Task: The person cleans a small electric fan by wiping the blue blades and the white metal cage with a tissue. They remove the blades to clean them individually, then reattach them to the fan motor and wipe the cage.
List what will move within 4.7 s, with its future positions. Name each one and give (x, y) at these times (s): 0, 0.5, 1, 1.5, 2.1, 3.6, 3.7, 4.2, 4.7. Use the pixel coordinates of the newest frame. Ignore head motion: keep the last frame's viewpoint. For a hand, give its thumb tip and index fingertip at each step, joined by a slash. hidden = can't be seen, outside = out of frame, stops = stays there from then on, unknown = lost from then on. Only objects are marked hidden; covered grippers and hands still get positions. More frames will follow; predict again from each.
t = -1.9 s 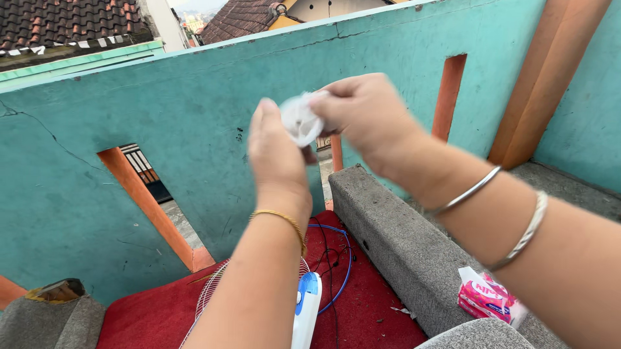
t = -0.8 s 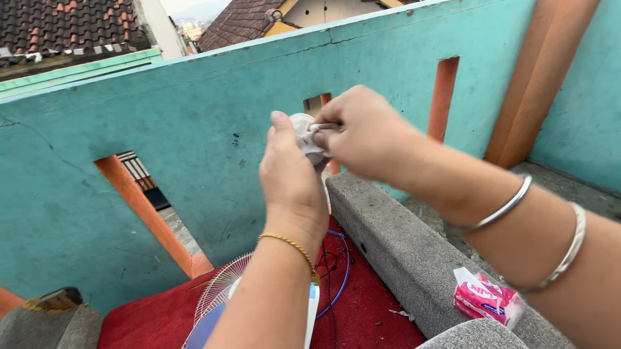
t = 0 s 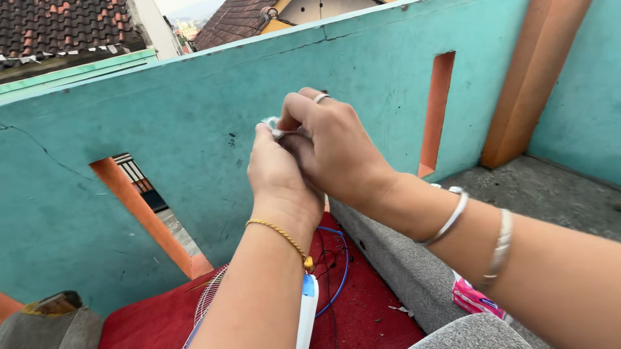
round white plastic fan blade cap: (289, 141) (285, 147) (284, 139) (295, 129) (281, 132) (243, 125) (239, 129) (247, 118) (251, 120)
small crumpled tissue wad: (275, 128) (295, 164) (315, 133) (318, 139) (257, 108) (221, 93) (254, 77) (272, 75) (254, 105)
left hand: (263, 123)/(298, 110) (249, 129)/(281, 117) (244, 132)/(295, 111) (269, 115)/(289, 105) (233, 101)/(265, 90) (185, 101)/(231, 95) (192, 104)/(250, 100) (210, 101)/(243, 89) (207, 100)/(249, 98)
right hand: (297, 141)/(298, 134) (302, 172)/(301, 160) (329, 137)/(323, 135) (315, 140)/(306, 132) (273, 116)/(265, 101) (226, 81)/(216, 75) (247, 65)/(242, 57) (270, 75)/(267, 56) (264, 101)/(262, 91)

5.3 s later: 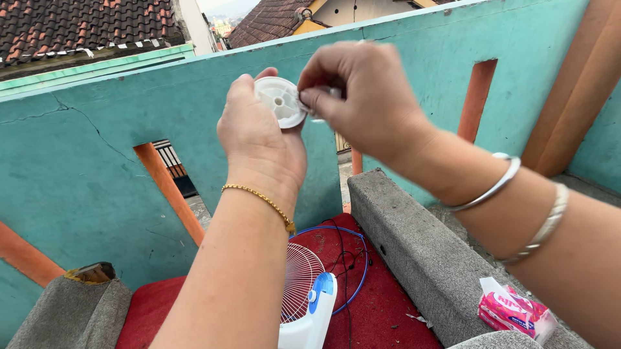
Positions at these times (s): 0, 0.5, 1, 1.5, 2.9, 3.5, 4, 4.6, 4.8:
round white plastic fan blade cap: (279, 102) (279, 99) (289, 115) (305, 126) (474, 299) (462, 284) (414, 262) (317, 219) (293, 236)
small crumpled tissue wad: (314, 105) (328, 95) (330, 114) (343, 92) hidden hidden hidden hidden hidden
large white tissue sheet: hidden hidden hidden hidden (521, 266) (523, 279) (473, 198) (374, 156) (281, 245)
left hand: (241, 78)/(263, 71) (246, 83)/(259, 74) (257, 95)/(275, 85) (275, 106)/(294, 100) (477, 277)/(480, 281) (456, 258)/(466, 268) (402, 171)/(447, 181) (253, 187)/(327, 183) (234, 194)/(294, 182)
right hand: (307, 95)/(306, 86) (327, 74)/(324, 70) (318, 102)/(318, 89) (345, 71)/(344, 66) (548, 238)/(548, 237) (528, 261)/(533, 260) (465, 232)/(452, 209) (415, 89)/(388, 104) (287, 197)/(272, 192)

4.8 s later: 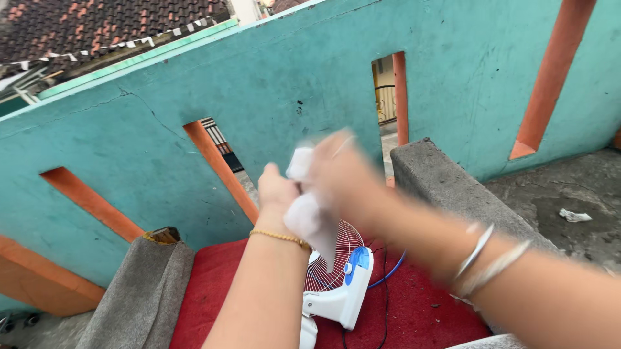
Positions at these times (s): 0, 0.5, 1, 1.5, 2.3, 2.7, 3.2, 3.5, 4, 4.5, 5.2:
round white plastic fan blade cap: (327, 201) (286, 231) (258, 253) (244, 276) (276, 276) (285, 272) (281, 279) (273, 273) (274, 284) (269, 283) (276, 283)
large white tissue sheet: (310, 204) (298, 239) (267, 266) (258, 288) (292, 283) (302, 281) (296, 291) (288, 287) (289, 278) (287, 275) (294, 276)
blue three-blade fan propeller: (263, 287) (263, 287) (263, 287) (263, 287) (280, 289) (283, 285) (288, 293) (279, 291) (282, 291) (282, 288) (291, 291)
white and blue fan body with rear cage: (338, 299) (338, 299) (338, 299) (338, 299) (330, 310) (334, 309) (336, 308) (332, 306) (337, 300) (337, 294) (344, 298)
left hand: (274, 159)/(329, 149) (284, 206)/(303, 203) (244, 251)/(257, 249) (236, 276)/(242, 268) (272, 299)/(269, 291) (275, 299)/(271, 286) (279, 304)/(274, 291) (276, 295)/(263, 289) (282, 293)/(268, 288) (281, 292)/(268, 287) (280, 288)/(276, 282)
right hand: (316, 160)/(304, 156) (296, 193)/(299, 205) (248, 260)/(255, 242) (241, 283)/(245, 268) (278, 277)/(277, 267) (286, 273)/(286, 264) (285, 279)/(280, 271) (275, 274)/(275, 267) (277, 280)/(269, 281) (272, 281)/(265, 281) (268, 282)/(277, 271)

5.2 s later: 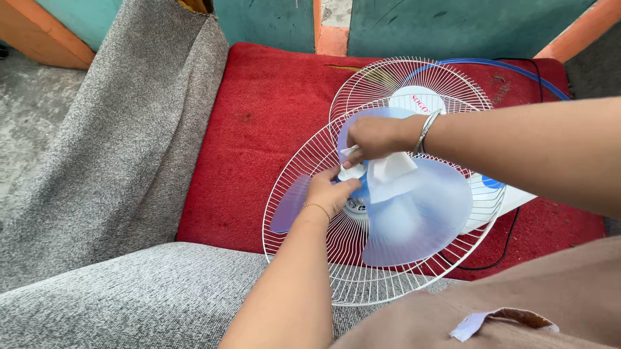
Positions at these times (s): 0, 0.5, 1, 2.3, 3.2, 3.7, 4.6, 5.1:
round white plastic fan blade cap: (351, 173) (350, 173) (354, 172) (361, 177) (355, 183) (363, 179) stops
large white tissue sheet: (390, 174) (410, 178) (409, 186) (410, 189) (384, 251) (412, 196) (399, 202) (393, 210)
blue three-blade fan propeller: (356, 184) (361, 181) (365, 181) (368, 184) (358, 190) (369, 187) (363, 185) (364, 186)
white and blue fan body with rear cage: (417, 211) (420, 214) (424, 215) (422, 219) (447, 203) (427, 220) (436, 212) (435, 213)
left hand: (359, 182)/(343, 168) (358, 176)/(347, 167) (365, 172)/(341, 175) (358, 179)/(356, 169) (355, 163)/(332, 178) (366, 181)/(353, 173) (345, 190)/(347, 166) (362, 181)/(351, 176)
right hand: (346, 170)/(358, 156) (389, 159)/(405, 150) (388, 165)/(388, 156) (393, 164)/(389, 158) (363, 212)/(368, 205) (382, 180)/(388, 164) (376, 191)/(393, 176) (373, 197)/(388, 182)

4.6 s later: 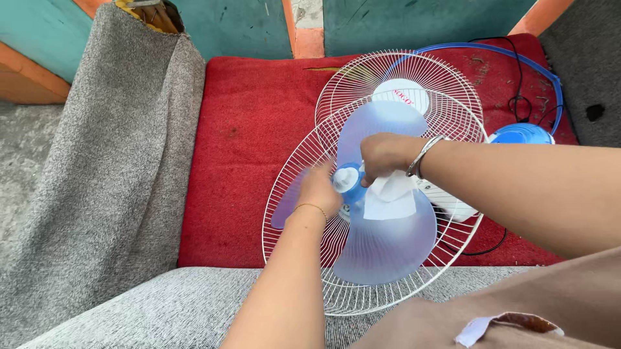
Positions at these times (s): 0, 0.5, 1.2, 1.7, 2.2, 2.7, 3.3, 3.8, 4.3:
round white plastic fan blade cap: (344, 178) (347, 179) (352, 174) (346, 179) (343, 175) (337, 175) (342, 177) (346, 178) (358, 179)
large white tissue sheet: (389, 196) (385, 205) (384, 208) (384, 205) (387, 196) (378, 185) (380, 191) (427, 84) (457, 95)
white and blue fan body with rear cage: (427, 202) (428, 204) (432, 205) (432, 203) (433, 192) (443, 191) (440, 195) (428, 186) (426, 189)
left hand: (333, 192)/(332, 167) (350, 180)/(339, 176) (350, 178)/(343, 174) (346, 181)/(339, 169) (346, 175)/(329, 174) (356, 191)/(336, 178) (363, 189)/(337, 175) (340, 180)/(329, 174) (363, 177)/(356, 164)
right hand: (365, 189)/(380, 171) (363, 194)/(376, 177) (363, 194)/(376, 180) (363, 193)/(375, 179) (363, 183)/(374, 165) (344, 187)/(343, 168) (346, 191)/(338, 178) (432, 52)/(431, 61) (480, 99)/(465, 94)

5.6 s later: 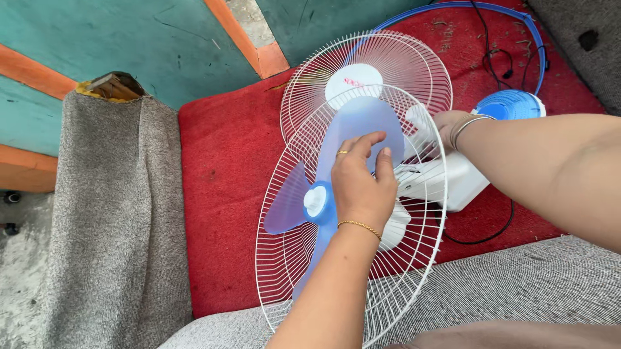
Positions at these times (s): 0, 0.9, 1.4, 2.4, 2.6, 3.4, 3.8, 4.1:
large white tissue sheet: (419, 129) (480, 20) outside hidden hidden outside stops
white wire front fan grille with logo: (354, 86) outside hidden hidden hidden hidden (212, 232) (281, 175)
left hand: (385, 152)/(383, 136) outside/(134, 100) unknown
right hand: (412, 141)/(415, 145) outside unknown

